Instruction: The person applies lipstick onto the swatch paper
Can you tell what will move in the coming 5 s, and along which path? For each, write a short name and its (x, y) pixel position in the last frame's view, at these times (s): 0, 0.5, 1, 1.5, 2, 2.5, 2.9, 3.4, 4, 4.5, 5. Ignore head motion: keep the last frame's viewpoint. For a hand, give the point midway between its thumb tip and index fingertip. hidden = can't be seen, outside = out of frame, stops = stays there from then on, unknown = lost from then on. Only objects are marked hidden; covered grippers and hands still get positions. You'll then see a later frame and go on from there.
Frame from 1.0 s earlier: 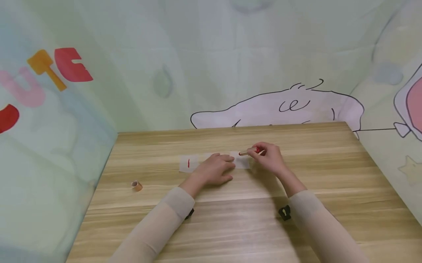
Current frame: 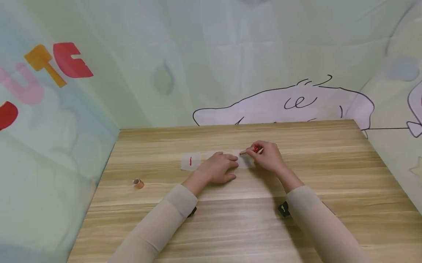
rose-gold lipstick tube: (250, 150) (250, 152) (250, 158) (251, 154) (245, 151) (237, 153) (229, 154) (226, 154) (226, 156) (225, 157) (224, 163)
left hand: (229, 170) (229, 170) (229, 170) (227, 164) (221, 156) (220, 157) (215, 157) (213, 158) (211, 159) (209, 162) (209, 166)
right hand: (240, 151) (240, 153) (240, 157) (242, 153) (237, 152) (228, 154) (220, 155) (219, 154) (219, 154) (217, 160) (214, 165)

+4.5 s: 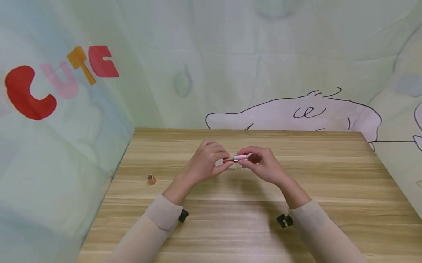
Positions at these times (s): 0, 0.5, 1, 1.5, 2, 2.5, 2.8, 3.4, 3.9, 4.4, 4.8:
rose-gold lipstick tube: (237, 158) (236, 163) (239, 162) (242, 161) (241, 163) (240, 163) (241, 164) (243, 163) (245, 160) (246, 158) (246, 157)
rose-gold lipstick cap: (151, 179) (151, 179) (151, 179) (151, 179) (151, 179) (150, 179) (150, 179) (165, 169) (182, 159) (192, 156) (200, 156)
left hand: (222, 161) (221, 166) (202, 160) (173, 164) (154, 172) (147, 178) (148, 179) (161, 170) (177, 162) (188, 160) (196, 161)

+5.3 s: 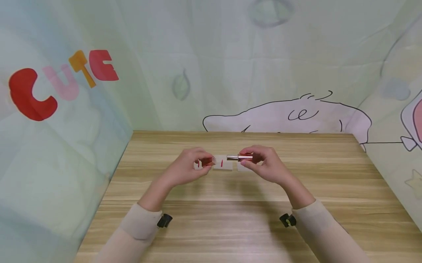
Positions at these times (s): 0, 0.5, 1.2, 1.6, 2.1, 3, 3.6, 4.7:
rose-gold lipstick tube: (241, 158) (239, 159) (235, 161) (235, 163) (237, 163) (235, 166) (245, 165) (260, 163)
rose-gold lipstick cap: (208, 161) (214, 162) (216, 164) (219, 165) (224, 163) (233, 160) (245, 159) (260, 158)
left hand: (204, 165) (209, 166) (213, 167) (215, 168) (219, 165) (229, 162) (240, 163) (255, 160)
right hand: (232, 159) (230, 161) (227, 163) (224, 164) (224, 165) (225, 168) (235, 167) (248, 162)

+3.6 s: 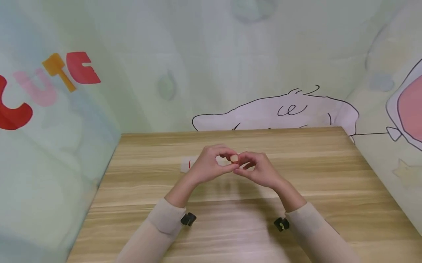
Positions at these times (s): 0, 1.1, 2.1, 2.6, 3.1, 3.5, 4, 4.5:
rose-gold lipstick tube: (235, 164) (250, 162) (256, 162) (258, 163) (259, 164) (258, 165) (256, 166) (255, 167)
rose-gold lipstick cap: (234, 159) (250, 156) (257, 157) stops
left hand: (230, 162) (245, 159) (250, 159) (252, 160) (253, 161) (251, 160) (240, 157) (227, 156)
right hand: (225, 166) (238, 161) (245, 161) (247, 164) (247, 164) (247, 163) (249, 160) (250, 154)

